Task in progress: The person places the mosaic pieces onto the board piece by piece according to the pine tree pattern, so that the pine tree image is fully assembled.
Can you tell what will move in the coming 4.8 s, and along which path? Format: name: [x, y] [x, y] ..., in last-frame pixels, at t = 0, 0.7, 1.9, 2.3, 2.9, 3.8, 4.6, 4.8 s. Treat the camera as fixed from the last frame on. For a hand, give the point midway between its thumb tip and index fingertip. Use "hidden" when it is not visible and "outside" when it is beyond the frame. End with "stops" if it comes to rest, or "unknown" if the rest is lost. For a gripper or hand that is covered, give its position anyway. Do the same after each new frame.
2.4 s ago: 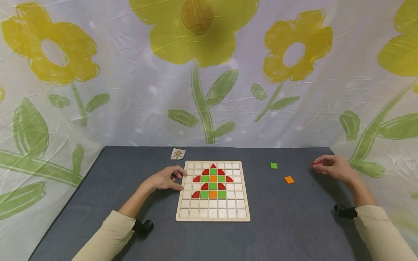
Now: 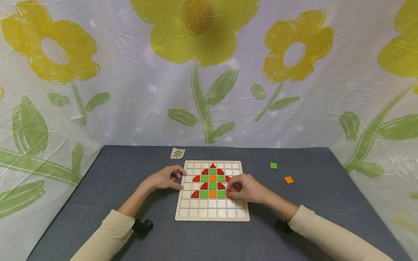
right hand: [223, 193] [228, 190] [266, 183] [275, 178] [278, 171] [267, 166] stops

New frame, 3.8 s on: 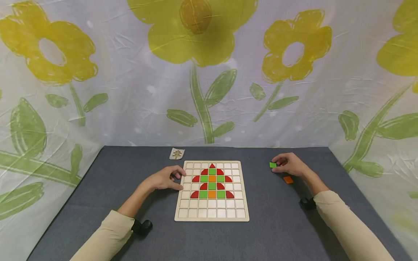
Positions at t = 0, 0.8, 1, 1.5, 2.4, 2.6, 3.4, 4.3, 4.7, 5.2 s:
green square mosaic tile: [273, 165] [272, 165] [269, 167] [262, 172] [233, 191] [225, 195] [212, 202] stops
right hand: [267, 166] [267, 165] [265, 167] [257, 171] [228, 189] [221, 194] [207, 200] [213, 198] [239, 190] [269, 182]

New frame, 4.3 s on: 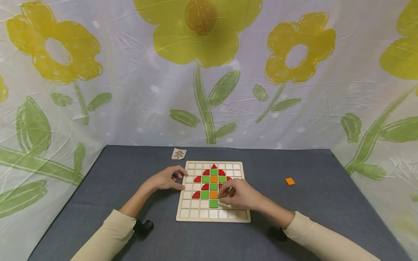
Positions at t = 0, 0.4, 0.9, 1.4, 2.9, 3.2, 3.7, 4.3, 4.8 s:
orange square mosaic tile: [290, 181] [290, 181] [290, 181] [290, 181] [280, 182] [271, 185] [257, 192] [236, 202] [221, 209]
right hand: [215, 198] [240, 191] [271, 184] [282, 179] [274, 180] [265, 183] [251, 189] [231, 200] [216, 207]

